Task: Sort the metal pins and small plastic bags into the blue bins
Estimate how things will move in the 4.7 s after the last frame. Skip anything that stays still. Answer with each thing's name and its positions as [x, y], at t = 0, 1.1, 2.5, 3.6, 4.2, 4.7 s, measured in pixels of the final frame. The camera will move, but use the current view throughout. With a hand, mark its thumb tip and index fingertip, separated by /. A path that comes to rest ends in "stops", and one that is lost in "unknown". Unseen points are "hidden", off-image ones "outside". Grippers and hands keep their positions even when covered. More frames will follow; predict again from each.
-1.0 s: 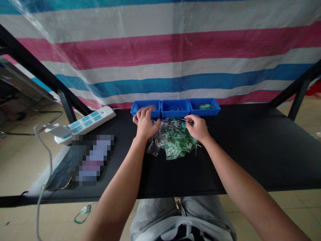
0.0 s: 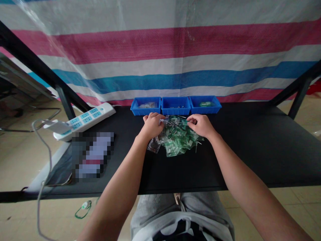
thin metal pin: hidden [174, 122] [171, 105] hidden hidden hidden
left hand: [161, 123]/[166, 119] [175, 121]/[173, 130] [170, 116]/[172, 110] [173, 129]/[170, 130] [176, 122]/[175, 123] [175, 120]/[175, 127]
right hand: [188, 123]/[186, 122] [181, 122]/[181, 125] [185, 119]/[185, 116] [182, 125]/[180, 126] [182, 121]/[182, 128] [181, 121]/[180, 125]

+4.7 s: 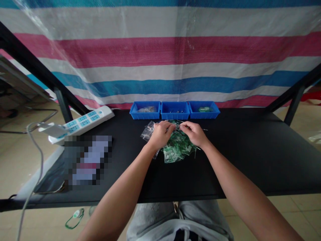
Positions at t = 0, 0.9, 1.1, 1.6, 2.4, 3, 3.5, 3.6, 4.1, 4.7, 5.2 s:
thin metal pin: [175, 127] [168, 111] hidden hidden hidden hidden hidden hidden hidden hidden hidden
left hand: [175, 125]/[174, 131] [164, 111]/[165, 114] [165, 106]/[163, 107] [167, 130]/[168, 131] [173, 133]/[173, 134] [173, 125]/[172, 131] [173, 127]/[173, 128] [173, 127]/[173, 128] [174, 127]/[174, 129] [166, 129]/[167, 130] [165, 129]/[166, 129]
right hand: [180, 126]/[179, 130] [181, 125]/[183, 130] [182, 124]/[183, 130] [183, 127]/[182, 130] [182, 130]/[185, 136] [180, 128]/[180, 133] [180, 128]/[181, 134] [179, 128]/[180, 133] [180, 131]/[179, 131] [181, 119]/[181, 112] [173, 150]/[174, 141]

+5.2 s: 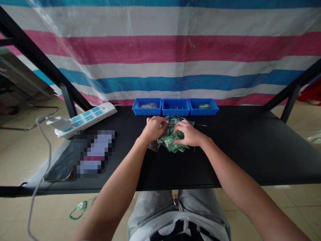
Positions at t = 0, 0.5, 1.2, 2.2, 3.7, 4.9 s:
small green plastic bag: [175, 139] [177, 119] [177, 118] [202, 106] [202, 106] hidden
small green plastic bag: hidden hidden hidden hidden [178, 123] [198, 103]
left hand: [166, 124]/[167, 125] [175, 124]/[173, 116] [175, 122]/[173, 117] [165, 117]/[163, 113] [171, 124]/[176, 123] [162, 119]/[161, 116]
right hand: [173, 144]/[174, 136] [181, 121]/[183, 121] [179, 122]/[182, 117] [204, 112]/[208, 106] [180, 126]/[178, 127] [196, 110]/[200, 103]

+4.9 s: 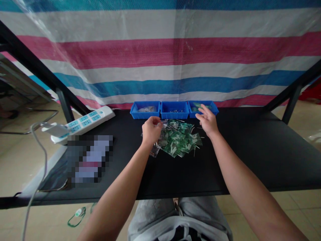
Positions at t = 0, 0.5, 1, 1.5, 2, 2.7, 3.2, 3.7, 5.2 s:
small green plastic bag: hidden hidden [176, 140] [177, 127] [174, 125] [180, 123] [201, 109] stops
left hand: [161, 123]/[160, 121] [162, 125]/[163, 123] [164, 127]/[166, 125] [177, 128]/[175, 124] [167, 128]/[170, 127] [168, 127]/[167, 118] [163, 125]/[162, 119] [165, 127]/[167, 123] [174, 128]/[173, 124]
right hand: [196, 114]/[199, 106] [183, 128]/[182, 125] [175, 144]/[173, 140] [181, 121]/[181, 127] [180, 128]/[180, 127] [187, 127]/[183, 121] [201, 119]/[200, 110] [184, 130]/[182, 128] [179, 127]/[179, 124]

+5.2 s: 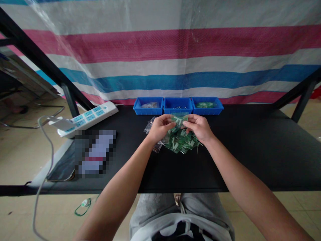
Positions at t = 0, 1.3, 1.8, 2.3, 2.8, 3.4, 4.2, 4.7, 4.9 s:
small green plastic bag: [179, 121] [200, 105] [205, 104] stops
small green plastic bag: hidden hidden hidden hidden [176, 139] [182, 126] [178, 122] [178, 118] [186, 111]
left hand: [177, 124]/[176, 119] [168, 116]/[165, 112] [168, 116]/[166, 113] [171, 124]/[173, 122] [171, 128]/[174, 124] [178, 125]/[178, 118] [171, 123]/[174, 124] [175, 118]/[172, 125] [169, 115]/[169, 114]
right hand: [182, 122]/[183, 120] [198, 113]/[199, 106] [201, 112]/[205, 102] [184, 136]/[184, 132] [175, 145]/[178, 137] [183, 123]/[187, 123] [186, 123]/[184, 126] [182, 124]/[181, 117] [191, 117]/[191, 111]

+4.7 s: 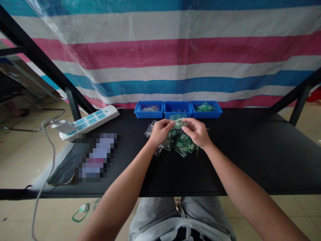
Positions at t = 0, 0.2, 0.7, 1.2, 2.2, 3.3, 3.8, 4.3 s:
small green plastic bag: [178, 121] [186, 114] [204, 107] [204, 107] [204, 107] [204, 107] [204, 107] hidden
small green plastic bag: hidden hidden hidden hidden [194, 134] [177, 128] [177, 124] [201, 105]
left hand: [175, 121]/[172, 128] [170, 118]/[169, 117] [170, 122]/[169, 117] [176, 130]/[175, 124] [190, 153]/[186, 136] [169, 126]/[175, 128] [177, 125]/[175, 121] [169, 120]/[166, 116]
right hand: [182, 127]/[181, 120] [191, 120]/[190, 114] [199, 118]/[201, 109] [196, 123]/[195, 123] [192, 137]/[197, 131] [182, 127]/[181, 129] [180, 129]/[181, 123] [196, 115]/[199, 106]

